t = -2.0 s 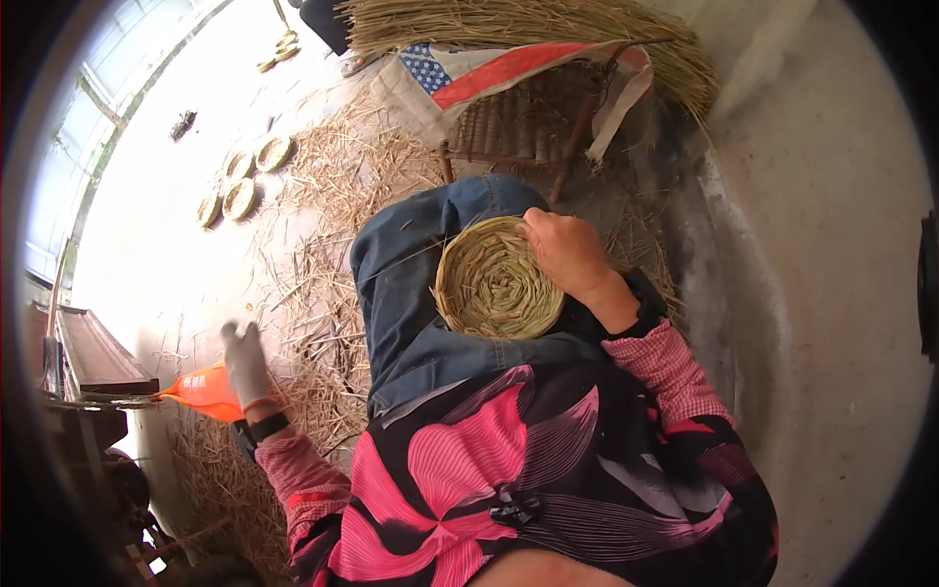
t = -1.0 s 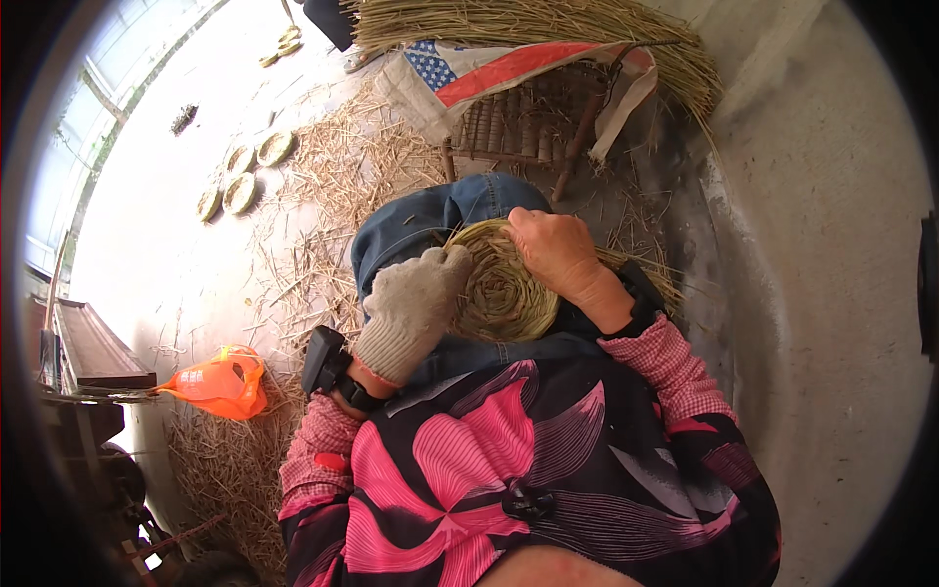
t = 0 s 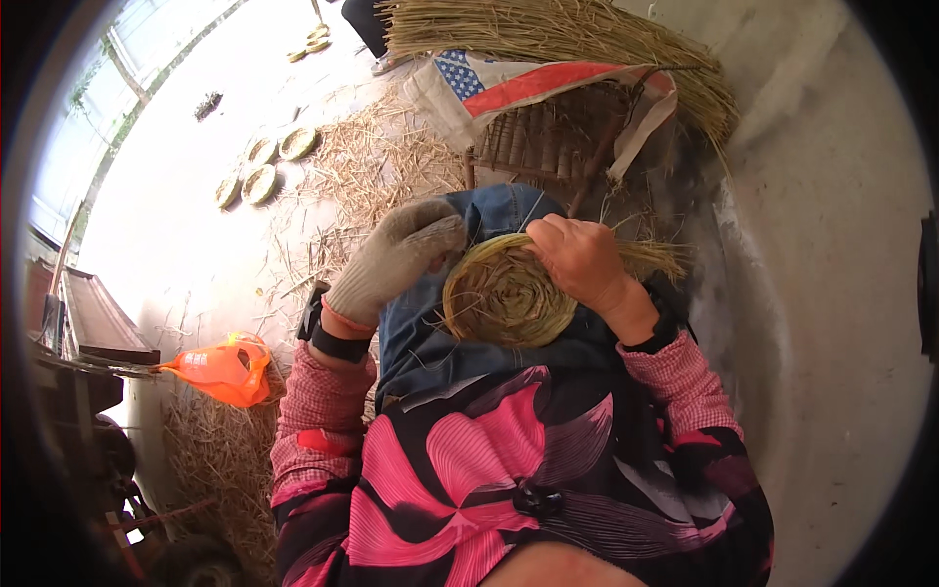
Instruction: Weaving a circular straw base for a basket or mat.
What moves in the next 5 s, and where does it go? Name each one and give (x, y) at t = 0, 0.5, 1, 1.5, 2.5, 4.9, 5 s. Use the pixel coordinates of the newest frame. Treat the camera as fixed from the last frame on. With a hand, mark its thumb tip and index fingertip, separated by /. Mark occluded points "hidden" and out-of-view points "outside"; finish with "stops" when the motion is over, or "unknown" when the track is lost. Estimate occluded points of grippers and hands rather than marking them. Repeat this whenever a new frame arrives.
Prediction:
round coiled straw basket base: (509, 292) (516, 289) (493, 307) (526, 282) (537, 282) (500, 273) (500, 273)
left hand: (464, 236)/(468, 241) (491, 316)/(499, 295) (481, 220)/(488, 210) (430, 242)/(431, 233) (253, 288)/(263, 292) (311, 215)/(297, 199) (340, 218)/(329, 196)
right hand: (524, 247)/(540, 241) (506, 249)/(535, 239) (484, 276)/(514, 257) (519, 240)/(549, 228) (558, 226)/(572, 232) (605, 361)/(606, 355) (594, 358)/(594, 353)

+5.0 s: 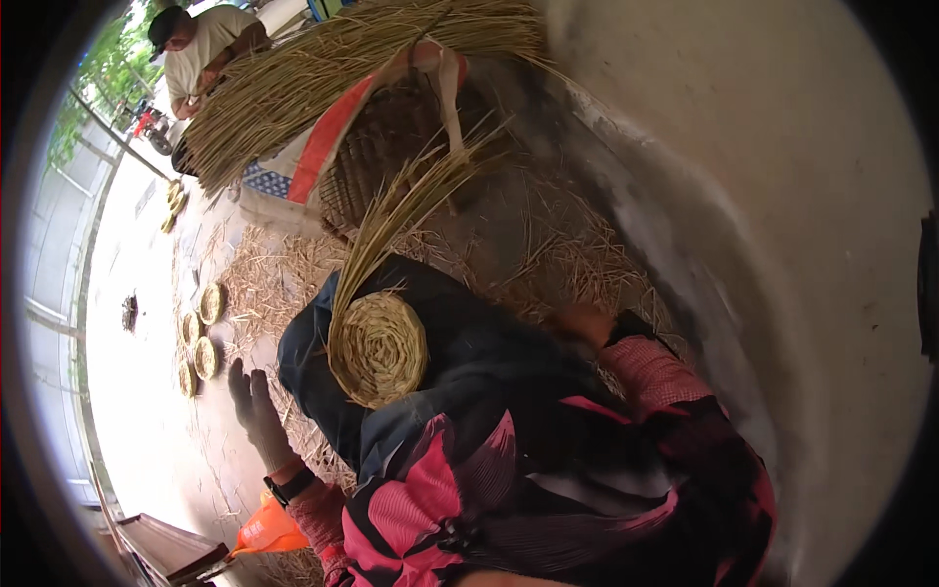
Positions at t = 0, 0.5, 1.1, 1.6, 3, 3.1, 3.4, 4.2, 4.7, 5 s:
small bunch of straw stalks: hidden hidden hidden (274, 170) (210, 300) (217, 316) (227, 326) (234, 334) (263, 316) (259, 265)
left hand: (251, 375)/(236, 360) (305, 356)/(285, 342) (322, 355)/(299, 340) (316, 354)/(295, 339) (203, 321)/(200, 282) (196, 318)/(201, 279) (164, 375)/(169, 354) (219, 357)/(221, 355) (225, 418)/(231, 424) (292, 459)/(292, 461)
right hand: (549, 332)/(548, 326) (444, 190)/(437, 182) (276, 164)/(263, 147) (287, 165)/(274, 160) (229, 305)/(244, 303) (227, 335)/(241, 332) (254, 316)/(260, 308) (254, 303)/(253, 289) (284, 266)/(281, 256) (284, 236)/(285, 225)

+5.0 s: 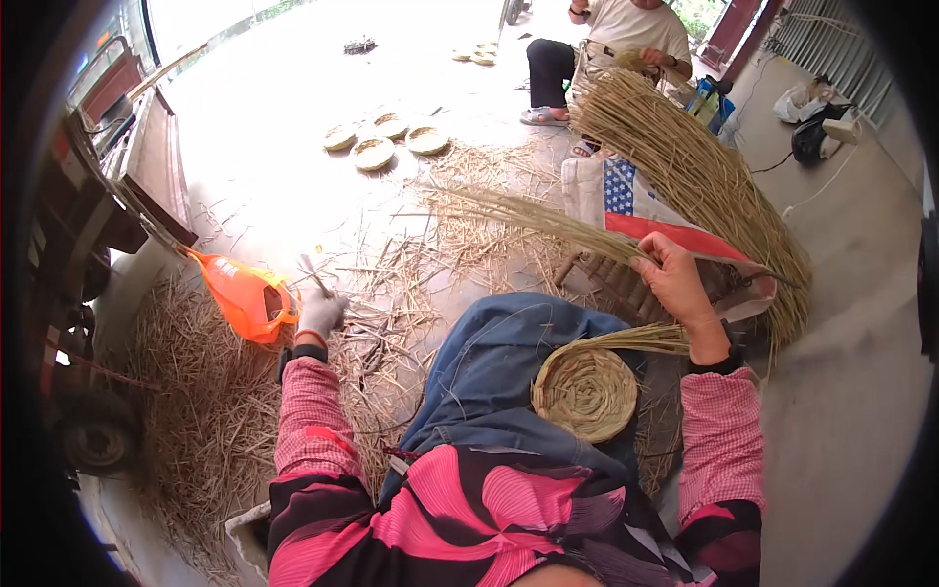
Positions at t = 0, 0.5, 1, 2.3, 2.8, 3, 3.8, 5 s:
small bunch of straw stalks: (590, 239) (553, 254) (624, 242) (678, 319) (670, 349) (656, 368) (653, 410) (664, 396)
left hand: (344, 302)/(340, 300) (451, 251)/(457, 231) (347, 320)/(327, 305) (627, 242)/(631, 236) (667, 316)/(669, 298) (665, 348)/(689, 281) (591, 373)/(596, 369) (615, 327)/(612, 324)
right hand: (631, 261)/(638, 257) (598, 264)/(599, 254) (664, 260)/(663, 265) (776, 423)/(786, 407) (654, 363)/(658, 333) (629, 364)/(626, 348) (604, 381)/(597, 371) (625, 385)/(626, 383)

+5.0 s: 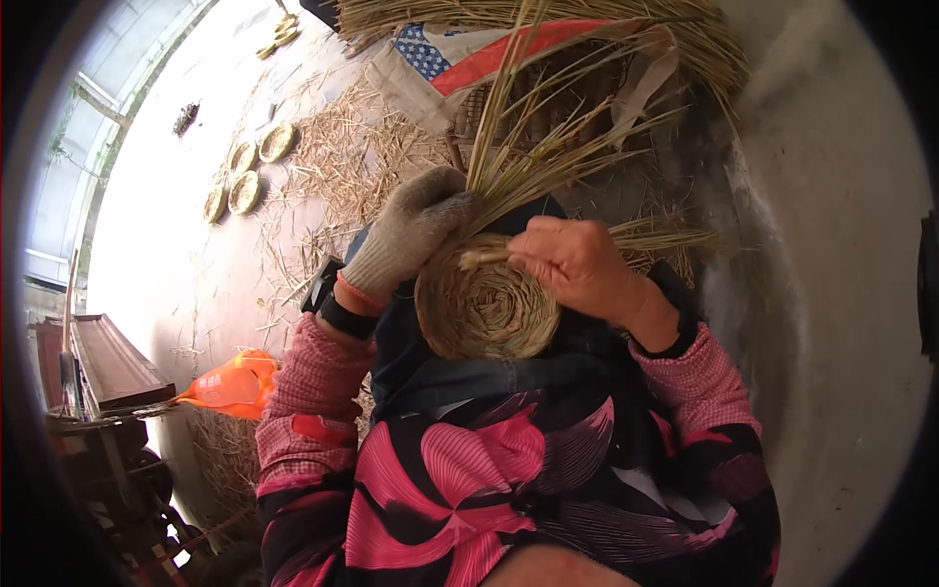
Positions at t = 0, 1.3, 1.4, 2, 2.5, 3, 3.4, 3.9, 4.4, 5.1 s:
small bunch of straw stalks: (580, 247) (589, 261) (590, 265) (619, 261) (615, 210) (619, 177) (624, 181) (635, 185) (638, 178) (606, 199)
left hand: (469, 204)/(470, 200) (497, 259)/(509, 227) (494, 265)/(503, 247) (486, 209)/(468, 198) (453, 197)/(454, 199) (464, 197)/(464, 201) (452, 200)/(457, 202) (489, 235)/(485, 211) (485, 248)/(488, 221) (465, 258)/(458, 242)
right hand: (514, 264)/(519, 259) (535, 255)/(537, 260) (525, 263)/(529, 265) (538, 268)/(537, 265) (537, 223)/(541, 224) (527, 213)/(535, 216) (521, 215)/(527, 216) (521, 223)/(528, 220) (510, 239)/(492, 202) (498, 251)/(484, 219)

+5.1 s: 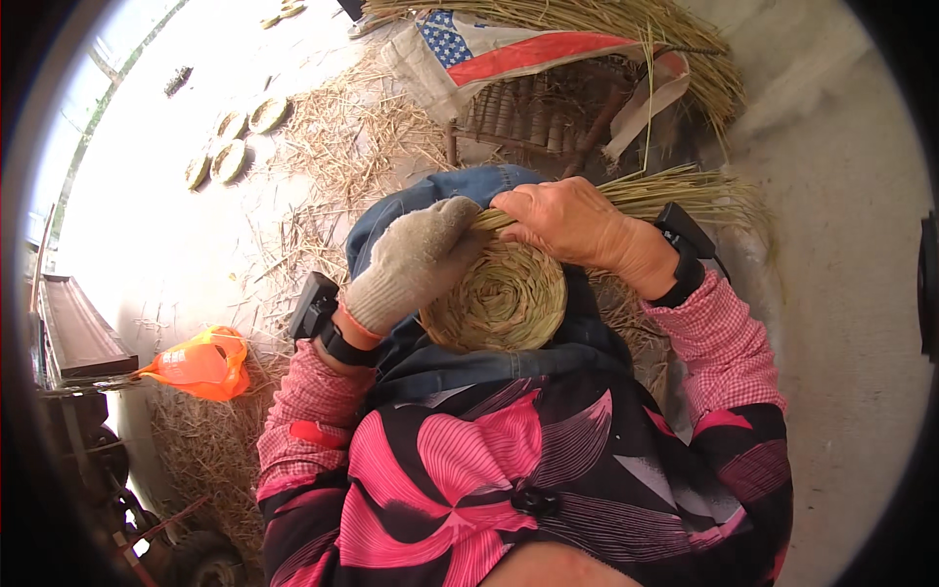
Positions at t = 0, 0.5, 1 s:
small bunch of straw stalks: (619, 198) (624, 208) (607, 281)
left hand: (478, 239)/(471, 223) (487, 245)/(476, 229) (469, 263)/(461, 252)
right hand: (509, 237)/(500, 203) (503, 239)/(518, 223) (499, 255)/(516, 251)

